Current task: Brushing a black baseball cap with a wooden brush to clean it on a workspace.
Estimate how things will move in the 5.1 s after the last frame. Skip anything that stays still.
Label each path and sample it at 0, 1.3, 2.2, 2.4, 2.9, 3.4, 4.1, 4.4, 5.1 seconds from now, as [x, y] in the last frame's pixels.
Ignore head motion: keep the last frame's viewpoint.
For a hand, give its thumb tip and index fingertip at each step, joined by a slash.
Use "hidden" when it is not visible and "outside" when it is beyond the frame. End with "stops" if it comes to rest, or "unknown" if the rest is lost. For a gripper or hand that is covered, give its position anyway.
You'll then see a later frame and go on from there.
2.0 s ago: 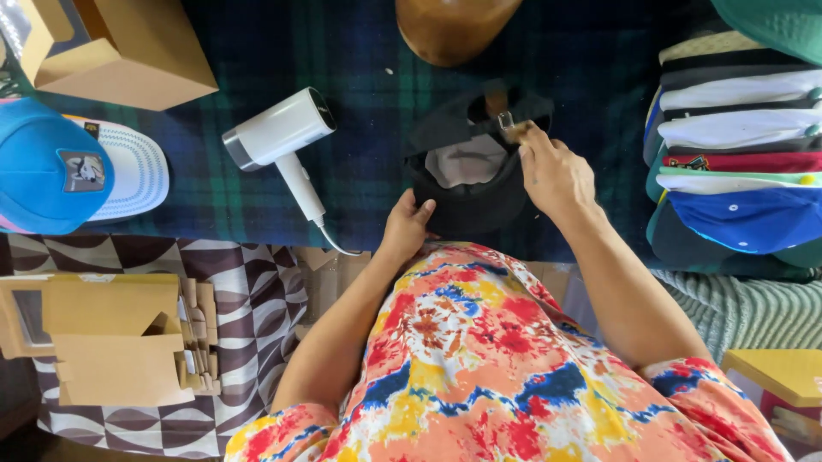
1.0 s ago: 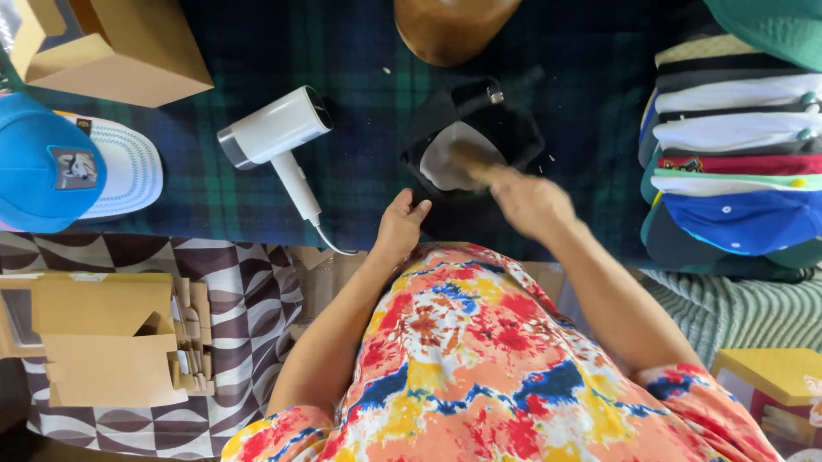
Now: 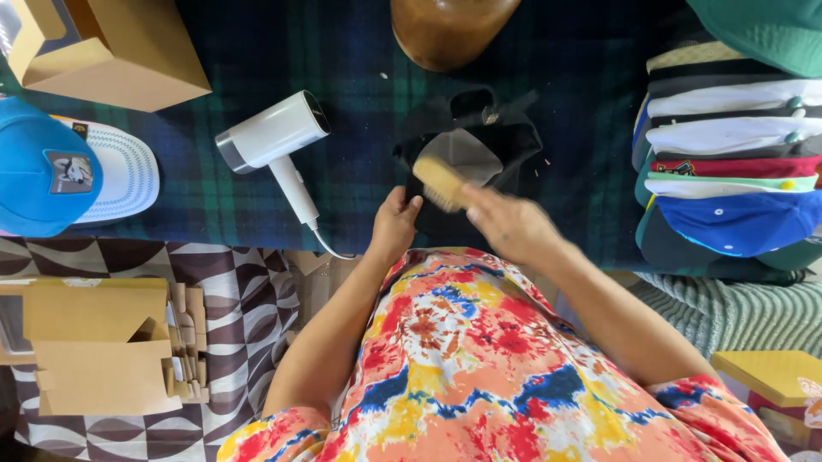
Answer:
black baseball cap: [465, 160] [461, 171] [465, 166] [463, 165] [466, 161] [435, 153] [447, 144] [442, 151] [455, 141]
wooden brush: [443, 182] [503, 162] [468, 161] [497, 146] [475, 155] [490, 154] [444, 185] [524, 126] [494, 140]
left hand: [410, 200]/[413, 200] [409, 195]/[410, 191] [408, 192]/[412, 192] [410, 194]/[414, 193] [407, 182]/[408, 180] [400, 100]/[410, 91] [410, 172]/[401, 162] [395, 171]/[380, 158] [409, 171]/[396, 163]
right hand: [471, 206]/[466, 195] [533, 191]/[531, 169] [478, 193]/[479, 171] [508, 171]/[516, 161] [487, 189]/[488, 167] [506, 182]/[511, 171] [456, 217]/[463, 205] [521, 165]/[536, 167] [495, 176]/[511, 178]

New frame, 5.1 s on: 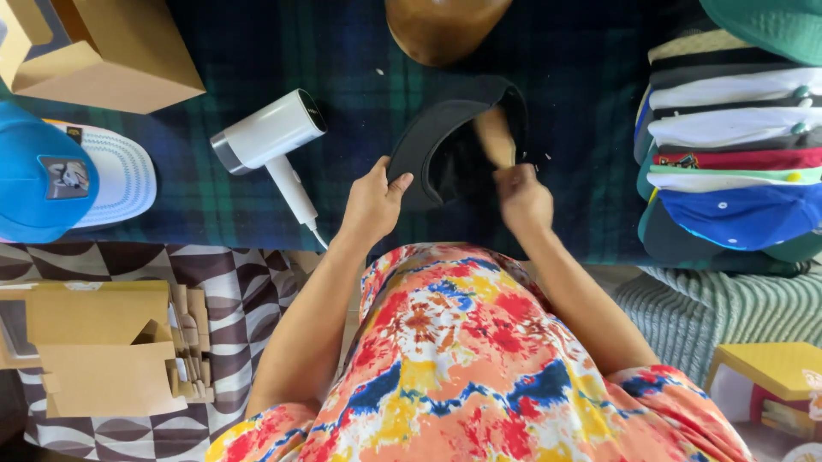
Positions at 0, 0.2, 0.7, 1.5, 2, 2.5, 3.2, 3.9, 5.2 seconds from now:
black baseball cap: [456, 141] [461, 141] [457, 144] [452, 148] [456, 149] [452, 163] [447, 156] [455, 159] [453, 147]
wooden brush: [496, 139] [460, 167] [484, 164] [513, 130] [455, 190] [491, 146] [478, 167] [470, 172] [444, 190]
left hand: [410, 173]/[396, 164] [410, 177]/[398, 168] [409, 177]/[397, 166] [409, 180]/[391, 168] [405, 180]/[389, 169] [409, 196]/[395, 188] [403, 193]/[392, 189] [408, 191]/[395, 184] [403, 183]/[391, 180]
right hand: [498, 175]/[513, 177] [484, 203]/[492, 206] [500, 193]/[516, 198] [511, 158]/[529, 166] [487, 220]/[492, 224] [494, 171]/[513, 176] [501, 196]/[514, 203] [490, 194]/[507, 200] [465, 217]/[482, 218]

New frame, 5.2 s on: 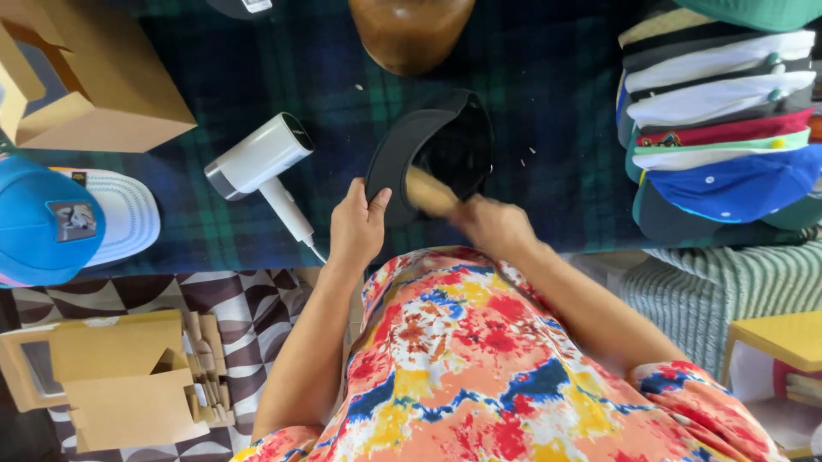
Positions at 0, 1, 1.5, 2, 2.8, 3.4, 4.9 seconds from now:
black baseball cap: [432, 151] [414, 146] [430, 145] [437, 153] [453, 150] [438, 144] [436, 144]
wooden brush: [433, 194] [437, 182] [429, 168] [439, 226] [460, 154] [427, 209] [470, 152]
left hand: [386, 191]/[376, 189] [382, 136]/[348, 104] [397, 136]/[386, 126] [404, 138]/[404, 126] [418, 132]/[420, 125] [407, 130]/[407, 118] [412, 121]/[413, 108]
right hand: [456, 218]/[473, 217] [463, 205]/[477, 204] [446, 200]/[453, 189] [470, 241]/[477, 230] [482, 188]/[491, 177] [456, 225]/[459, 212] [483, 186]/[498, 188]

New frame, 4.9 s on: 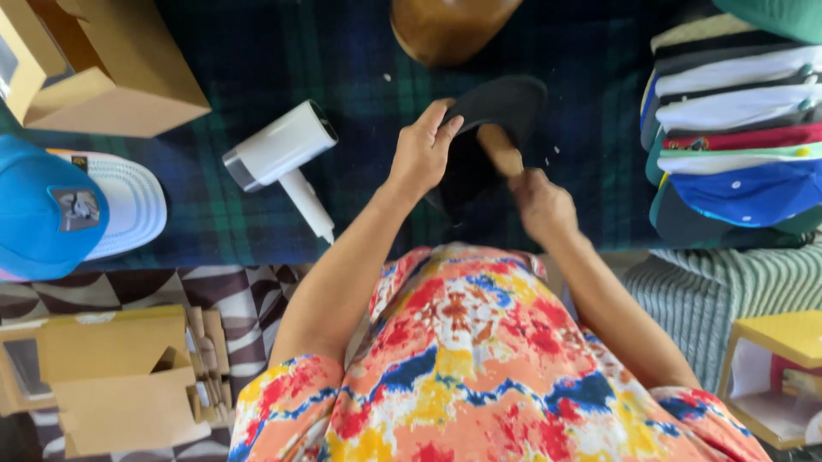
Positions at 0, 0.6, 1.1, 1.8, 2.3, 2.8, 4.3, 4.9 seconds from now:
black baseball cap: [480, 141] [477, 147] [491, 139] [498, 147] [491, 139] [489, 155] [500, 133] [506, 140]
wooden brush: [501, 150] [494, 150] [473, 205] [465, 176] [485, 183] [485, 153] [460, 206] [475, 220]
left hand: [458, 116]/[458, 103] [447, 123]/[444, 108] [447, 129]/[445, 120] [455, 139]/[455, 130] [458, 125]/[457, 116] [461, 132]/[460, 124] [457, 127]/[455, 117] [480, 120]/[472, 121]
right hand: [513, 184]/[527, 188] [509, 190]/[516, 184] [504, 228]/[509, 214] [489, 204]/[502, 197] [511, 216]/[518, 200] [498, 181]/[509, 170] [483, 222]/[490, 210] [507, 237]/[510, 225]

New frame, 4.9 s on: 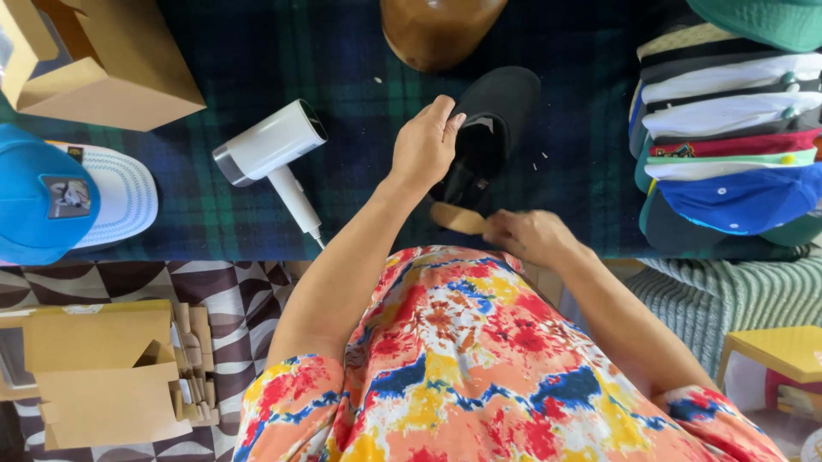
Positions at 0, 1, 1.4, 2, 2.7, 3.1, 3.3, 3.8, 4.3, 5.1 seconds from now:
black baseball cap: [485, 136] [496, 135] [487, 135] [433, 114] [444, 132] [446, 130] [459, 132] [474, 131] [479, 130] [474, 141]
wooden brush: [460, 219] [487, 152] [486, 147] [445, 137] [438, 154] [431, 211] [455, 173] [473, 148] [449, 193] [459, 173]
left hand: [459, 116]/[451, 117] [477, 104]/[463, 111] [459, 105]/[443, 117] [376, 98]/[376, 97] [400, 111]/[400, 109] [405, 116]/[406, 111] [418, 115]/[413, 106] [440, 124]/[442, 117] [445, 128]/[441, 122] [449, 130]/[438, 109]
right hand: [491, 237]/[495, 225] [503, 186]/[518, 181] [505, 179]/[509, 180] [467, 166]/[485, 163] [462, 188]/[468, 177] [455, 221]/[463, 213] [482, 205]/[484, 205] [490, 180]/[499, 180] [464, 215]/[474, 208] [477, 200]/[490, 190]

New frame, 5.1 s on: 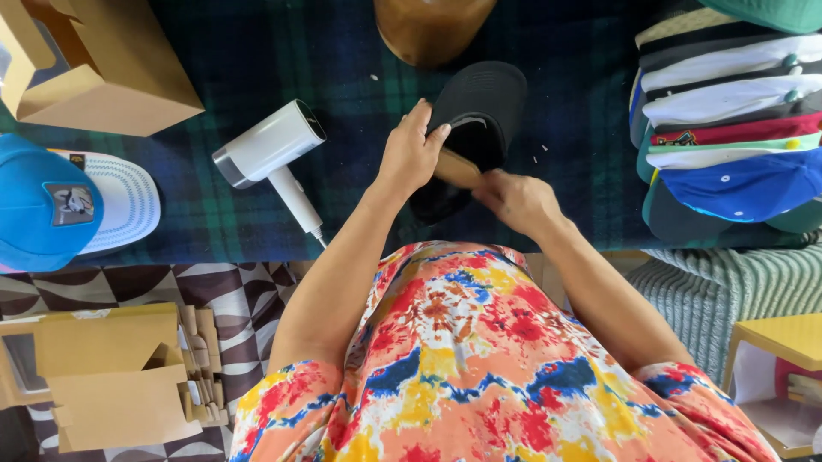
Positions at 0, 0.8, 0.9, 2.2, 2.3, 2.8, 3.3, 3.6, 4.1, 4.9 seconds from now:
black baseball cap: [470, 136] [473, 123] [476, 127] [471, 131] [467, 125] [427, 128] [420, 117] [422, 129] [439, 141] [438, 163]
wooden brush: [457, 169] [467, 185] [457, 217] [461, 167] [474, 143] [444, 203] [490, 128] [478, 146] [433, 173] [499, 121]
left hand: [445, 126]/[433, 106] [440, 115]/[440, 99] [444, 115]/[443, 100] [435, 116]/[439, 101] [427, 114]/[430, 100] [381, 114]/[377, 105] [390, 168]/[370, 146] [370, 151]/[340, 126] [418, 189]/[409, 183] [406, 199]/[394, 189]
right hand: [476, 195]/[488, 185] [484, 214]/[497, 212] [484, 222]/[493, 217] [503, 191]/[503, 188] [501, 186]/[498, 181] [460, 216]/[486, 213] [505, 158]/[515, 150] [496, 174]/[501, 158] [452, 193]/[457, 195] [515, 149]/[525, 146]

